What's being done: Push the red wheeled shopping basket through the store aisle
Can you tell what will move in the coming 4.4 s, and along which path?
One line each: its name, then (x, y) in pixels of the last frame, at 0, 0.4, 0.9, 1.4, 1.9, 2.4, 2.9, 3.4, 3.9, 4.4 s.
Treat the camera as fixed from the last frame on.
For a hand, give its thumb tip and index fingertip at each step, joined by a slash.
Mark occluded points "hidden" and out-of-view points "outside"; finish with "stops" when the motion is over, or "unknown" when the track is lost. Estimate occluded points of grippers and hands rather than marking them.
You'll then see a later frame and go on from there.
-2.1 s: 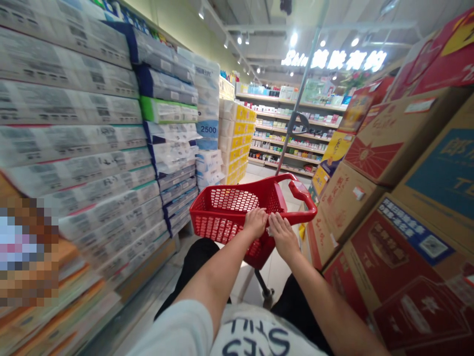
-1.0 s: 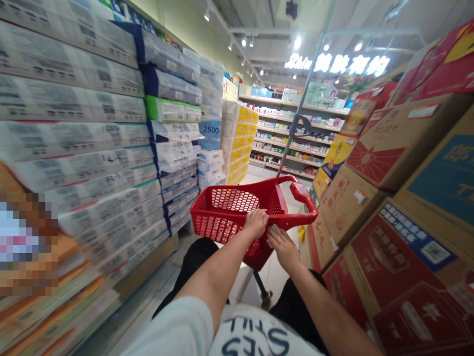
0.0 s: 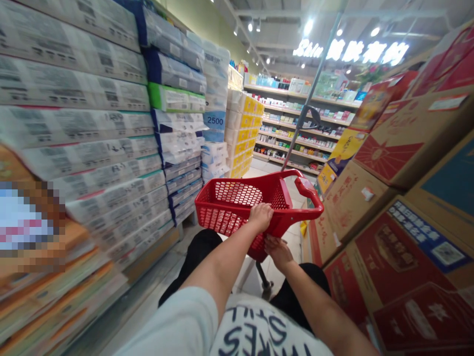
small white wiping cloth: (268, 246) (274, 228) (273, 218) (271, 219) (269, 219) (267, 220) hidden hidden hidden hidden
left hand: (272, 211)/(272, 211) (268, 216)/(268, 206) (265, 218)/(266, 206) (260, 213)/(266, 209) (258, 220)/(265, 208) (260, 221)/(259, 206) stops
right hand: (268, 247)/(262, 245) (274, 231)/(268, 224) (272, 223)/(266, 217) (266, 238)/(262, 235) (264, 239)/(259, 234) (267, 227)/(260, 220) (263, 218)/(259, 214) (261, 241)/(257, 237) (264, 248)/(262, 244) (268, 253)/(266, 254)

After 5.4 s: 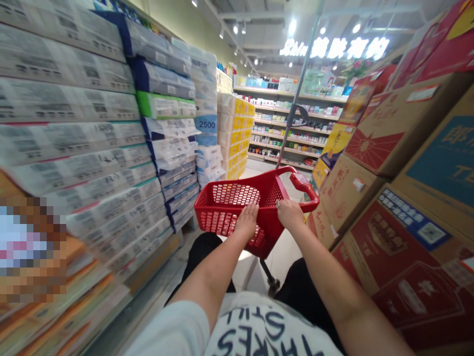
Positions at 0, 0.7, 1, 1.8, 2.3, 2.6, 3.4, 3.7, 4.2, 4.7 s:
red wheeled shopping basket: (252, 206) (254, 201) (257, 201) (264, 199) stops
small white wiping cloth: (279, 205) (266, 206) (268, 208) (272, 209) (282, 211) (282, 214) (287, 218) (290, 216) (295, 212) (291, 210)
left hand: (252, 221)/(258, 205) (246, 213)/(248, 199) (243, 210)/(245, 199) (258, 202)/(262, 196) (272, 207)/(277, 202) (278, 216)/(281, 204) (276, 217)/(277, 203) (275, 214)/(276, 202) (266, 213)/(271, 205) (282, 207)/(280, 211)
right hand: (279, 204)/(279, 208) (267, 208)/(268, 207) (271, 210)/(271, 210) (271, 210)/(272, 211) (281, 207)/(278, 205) (283, 215)/(282, 206) (287, 217)/(281, 209) (293, 213)/(285, 207) (292, 209)/(287, 209) (287, 207)/(282, 205)

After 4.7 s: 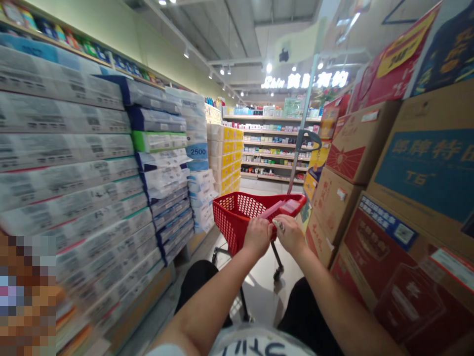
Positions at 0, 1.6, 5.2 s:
red wheeled shopping basket: (256, 217) (271, 221) (278, 215)
small white wiping cloth: (280, 226) (265, 229) hidden
left hand: (271, 225)/(270, 228) (249, 220)/(253, 227) (261, 220)/(259, 223)
right hand: (276, 223)/(272, 222) (264, 226)/(260, 224) unknown

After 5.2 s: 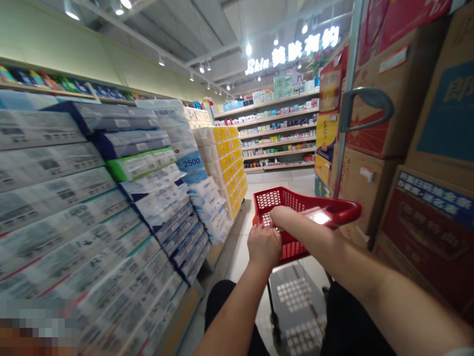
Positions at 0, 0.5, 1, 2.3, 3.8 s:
small white wiping cloth: hidden (272, 216) (282, 236) (284, 235) (286, 253)

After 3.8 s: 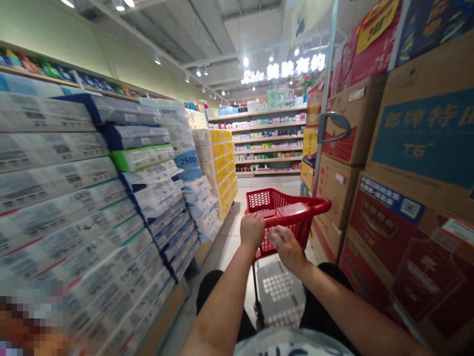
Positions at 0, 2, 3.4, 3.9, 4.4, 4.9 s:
small white wiping cloth: (274, 238) hidden (271, 227) (264, 231) (274, 222) (274, 221)

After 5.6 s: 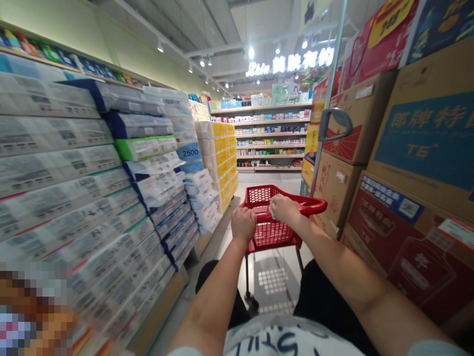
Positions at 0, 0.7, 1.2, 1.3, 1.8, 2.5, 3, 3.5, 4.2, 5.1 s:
small white wiping cloth: (273, 208) (263, 210) (262, 216) (264, 218) (262, 222) (280, 215) (271, 224) (274, 224) (273, 223) (267, 220)
left hand: (253, 212)/(253, 218) (253, 212)/(254, 219) (253, 212)/(254, 219) (253, 212)/(254, 219) (255, 212)/(255, 218) (253, 212)/(254, 219) (253, 211)/(254, 218) (255, 211)/(256, 218) (255, 211)/(256, 218) (243, 210)/(245, 216)
right hand: (271, 204)/(271, 207) (263, 207)/(262, 209) (262, 210)/(259, 210) (265, 210)/(261, 209) (264, 216)/(258, 212) (280, 211)/(273, 203) (270, 220)/(261, 214) (274, 217)/(265, 212) (274, 218)/(264, 212) (266, 216)/(257, 212)

